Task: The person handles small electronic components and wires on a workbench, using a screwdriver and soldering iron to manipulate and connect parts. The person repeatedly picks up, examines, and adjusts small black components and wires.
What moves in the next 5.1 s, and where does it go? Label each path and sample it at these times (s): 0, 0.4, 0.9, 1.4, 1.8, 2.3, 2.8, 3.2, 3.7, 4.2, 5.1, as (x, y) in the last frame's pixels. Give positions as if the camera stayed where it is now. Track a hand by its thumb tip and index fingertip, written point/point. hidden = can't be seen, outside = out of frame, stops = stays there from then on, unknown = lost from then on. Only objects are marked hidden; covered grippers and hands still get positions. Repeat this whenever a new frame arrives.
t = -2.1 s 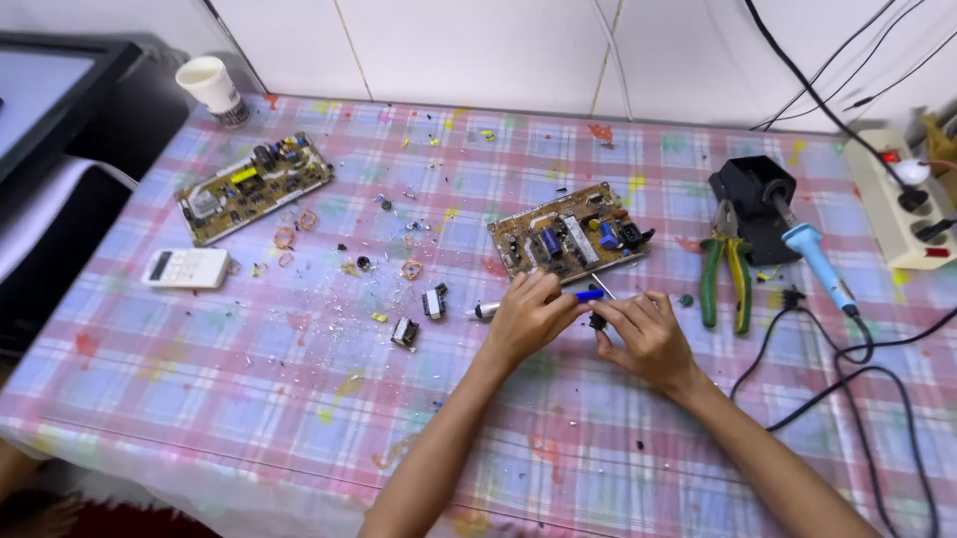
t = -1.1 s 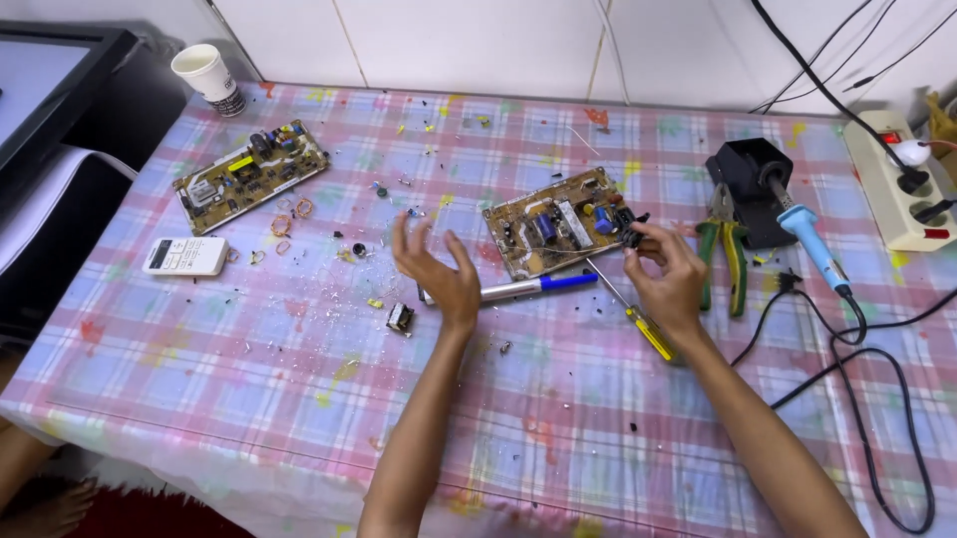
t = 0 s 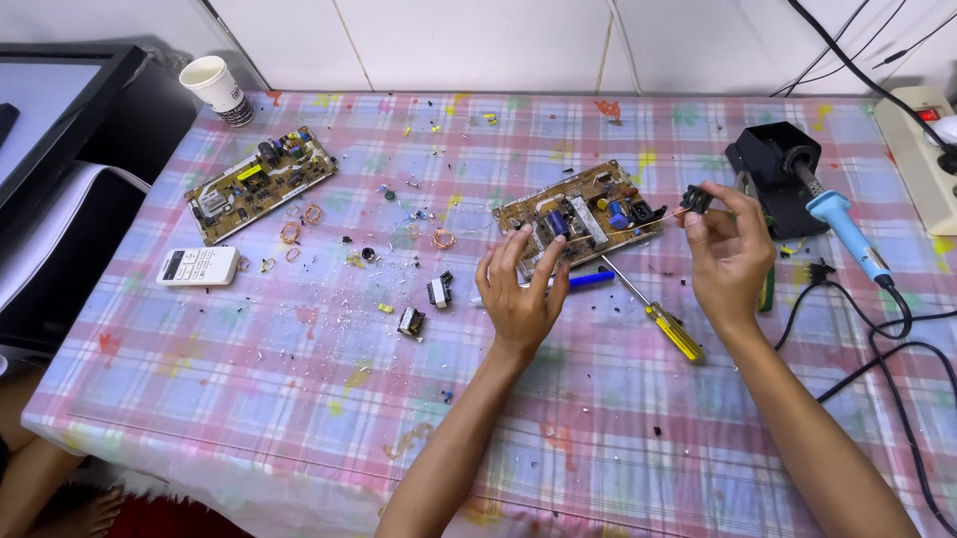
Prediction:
small black transformer with copper wire: (695, 199) (590, 262) (584, 263) (583, 262) (590, 265) (590, 266) (609, 271) (608, 265) (655, 227) (693, 206) (690, 207)
left hand: (564, 262)/(562, 238) (597, 288)/(582, 255) (583, 274)/(578, 247) (592, 277)/(577, 250) (594, 282)/(580, 251) (593, 281)/(577, 255) (607, 307)/(587, 295) (587, 283)/(602, 293) (639, 343)/(643, 328) (671, 391)/(655, 366) (644, 360)/(640, 379)
right hand: (693, 212)/(704, 187) (595, 279)/(584, 264) (597, 278)/(594, 256) (608, 269)/(600, 264) (606, 272)/(607, 239) (609, 274)/(604, 264) (606, 285)/(607, 256) (605, 274)/(604, 250) (652, 232)/(654, 215) (682, 212)/(701, 195) (675, 215)/(701, 195)

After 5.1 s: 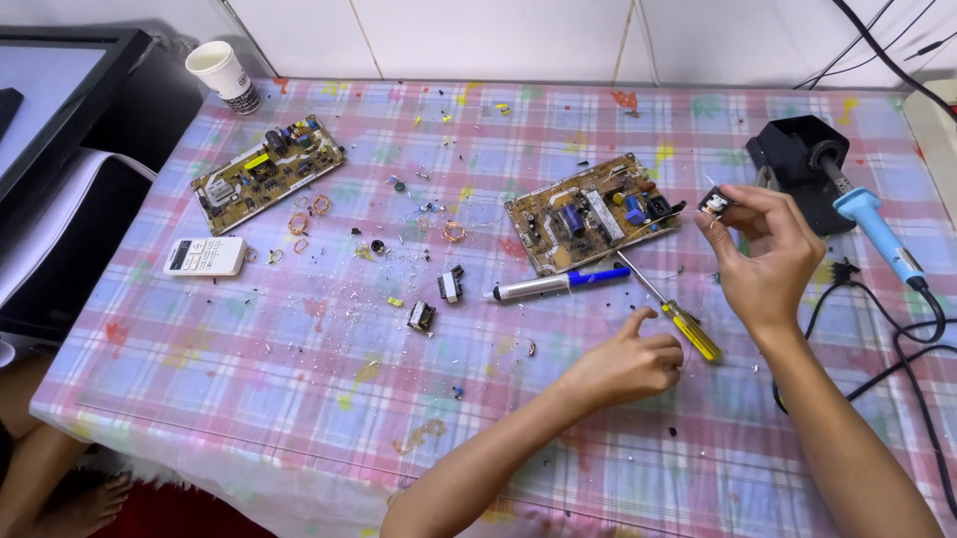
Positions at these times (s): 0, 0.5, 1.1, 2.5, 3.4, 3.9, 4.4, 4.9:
small black transformer with copper wire: (715, 203) (680, 224) (654, 243) (764, 187) (600, 269) (602, 267) (603, 269) (615, 279)
left hand: (659, 359)/(655, 378) (597, 306)/(652, 304) (590, 261)/(608, 269) (526, 250)/(545, 264) (612, 281)/(593, 265) (610, 277)/(593, 256) (609, 276)/(594, 256) (619, 287)/(610, 264)
right hand: (698, 211)/(727, 190) (675, 229)/(683, 214) (654, 251)/(655, 235) (744, 200)/(778, 173) (616, 319)/(609, 288) (643, 279)/(641, 270) (655, 277)/(649, 268) (631, 267)/(629, 267)

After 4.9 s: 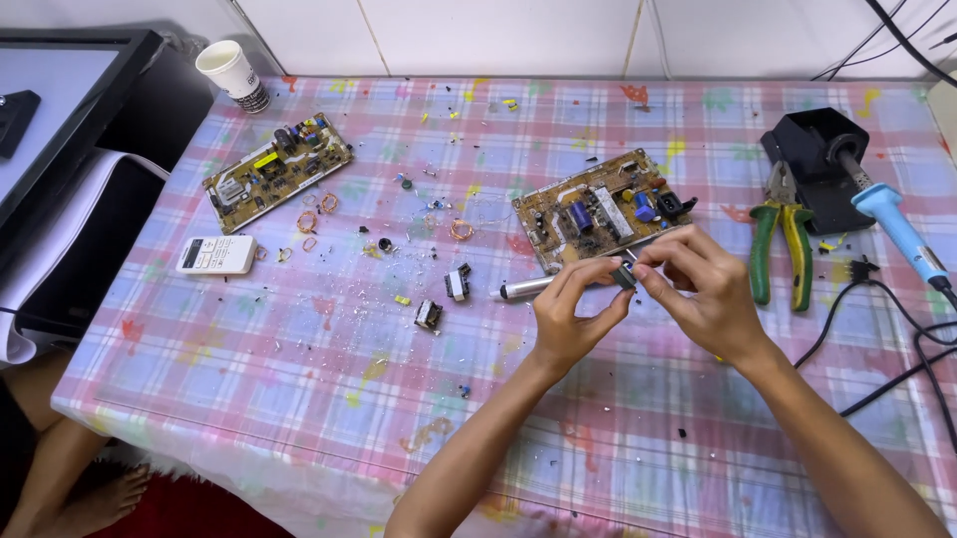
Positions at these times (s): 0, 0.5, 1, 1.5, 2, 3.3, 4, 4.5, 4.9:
small black transformer with copper wire: (624, 276) (612, 265) (621, 273) (624, 277) (625, 274) (614, 262) (632, 272) (638, 262) (643, 251)
left hand: (627, 285)/(618, 262) (617, 275)/(603, 252) (627, 282)/(616, 260) (630, 287)/(620, 265) (627, 286)/(621, 262) (615, 271)/(596, 261) (624, 279)/(625, 282) (623, 277)/(629, 275) (634, 285)/(637, 279)
right hand: (640, 264)/(638, 264) (643, 276)/(649, 229) (662, 272)/(659, 267) (653, 279)/(652, 275) (655, 285)/(641, 275) (632, 276)/(626, 250) (634, 292)/(630, 266) (642, 276)/(641, 251) (649, 261)/(642, 243)

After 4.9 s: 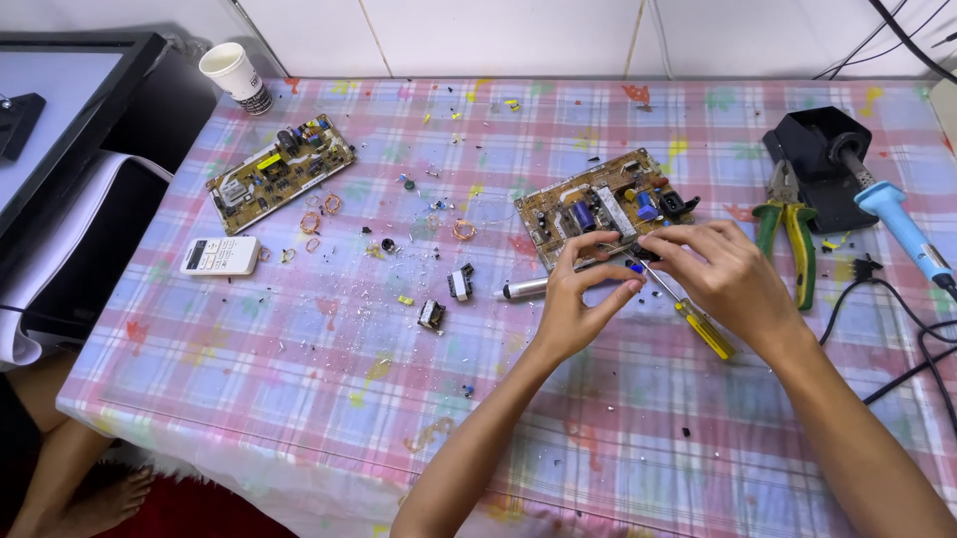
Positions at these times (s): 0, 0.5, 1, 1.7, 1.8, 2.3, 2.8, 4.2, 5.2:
small black transformer with copper wire: (646, 250) (651, 238) (682, 216) (634, 261) (643, 253) (745, 186) (636, 255) (893, 146) (764, 177)
left hand: (637, 283)/(640, 278) (641, 283)/(628, 276) (660, 312)/(664, 309) (645, 281)/(627, 279) (640, 279)/(630, 273) (730, 470)/(739, 405) (651, 290)/(641, 287) (485, 255)/(466, 242) (569, 244)/(548, 204)
right hand: (652, 260)/(645, 242) (653, 252)/(656, 228) (684, 229)/(697, 209) (649, 274)/(642, 254) (646, 265)/(652, 242) (728, 198)/(764, 179) (656, 260)/(645, 246) (868, 156)/(921, 146) (755, 191)/(780, 170)

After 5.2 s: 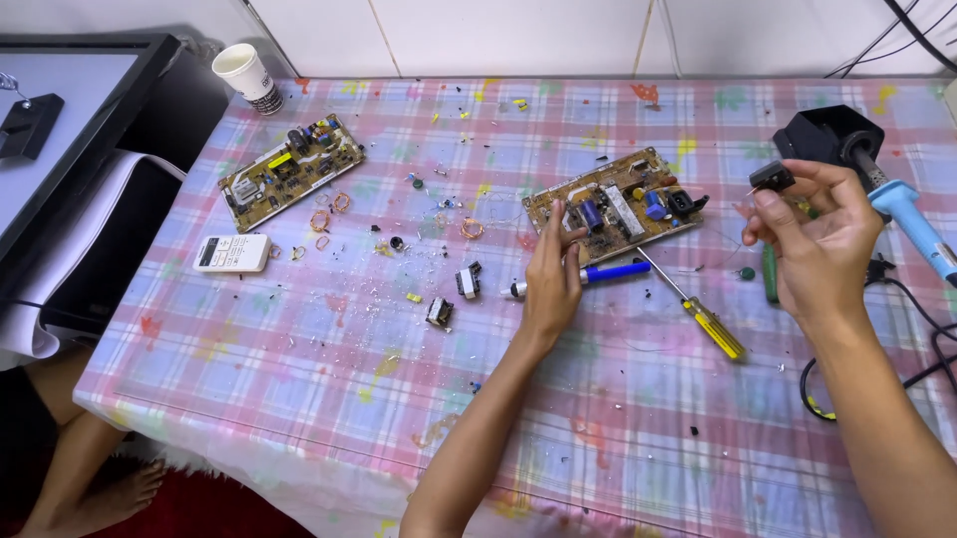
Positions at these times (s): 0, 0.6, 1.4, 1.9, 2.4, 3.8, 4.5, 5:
small black transformer with copper wire: (772, 178) (640, 269) (627, 273) (630, 270) (642, 272) (641, 246) (702, 213) (733, 198)
left hand: (575, 245)/(554, 204) (638, 281)/(643, 255) (633, 279)/(628, 258) (630, 277)/(629, 256) (630, 276)/(629, 273) (653, 289)/(643, 271) (604, 252)/(593, 225) (581, 241)/(553, 212)
right hand: (763, 192)/(788, 170) (648, 277)/(640, 254) (642, 273)/(640, 275) (642, 272)/(636, 253) (637, 281)/(633, 256) (653, 256)/(640, 241) (690, 225)/(716, 209) (720, 213)/(752, 190)

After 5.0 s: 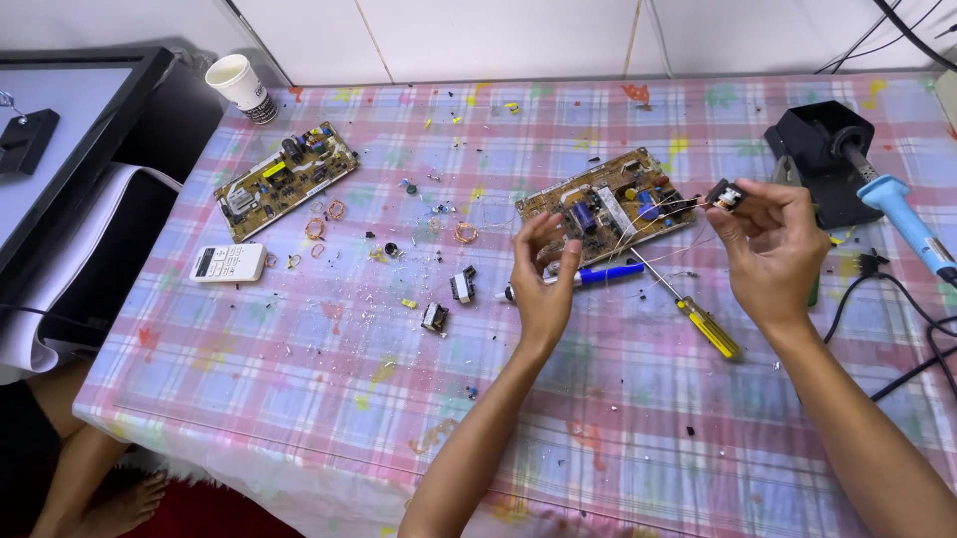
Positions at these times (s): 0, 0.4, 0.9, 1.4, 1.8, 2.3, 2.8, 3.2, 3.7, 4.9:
small black transformer with copper wire: (724, 196) (711, 210) (678, 225) (759, 182) (743, 192) (640, 249) (769, 182) (849, 152) (870, 148) (859, 159)
silver and blue desoldering pump: (574, 279) (574, 279) (574, 279) (574, 279) (574, 279) (574, 279) (574, 279) (576, 297) (589, 302) (589, 300)
left hand: (574, 242)/(545, 212) (580, 262)/(575, 266) (661, 313)/(659, 308) (686, 355)/(643, 332) (614, 275)/(588, 289) (658, 298)/(634, 278) (565, 260)/(571, 265) (503, 253)/(511, 262) (526, 233)/(502, 206) (614, 271)/(590, 241)
right hand: (712, 211)/(743, 188) (699, 221)/(730, 211) (675, 234)/(691, 213) (742, 191)/(779, 177) (730, 199)/(759, 186) (653, 265)/(647, 241) (748, 187)/(791, 178) (831, 165)/(883, 150) (846, 163)/(908, 135) (824, 173)/(898, 152)

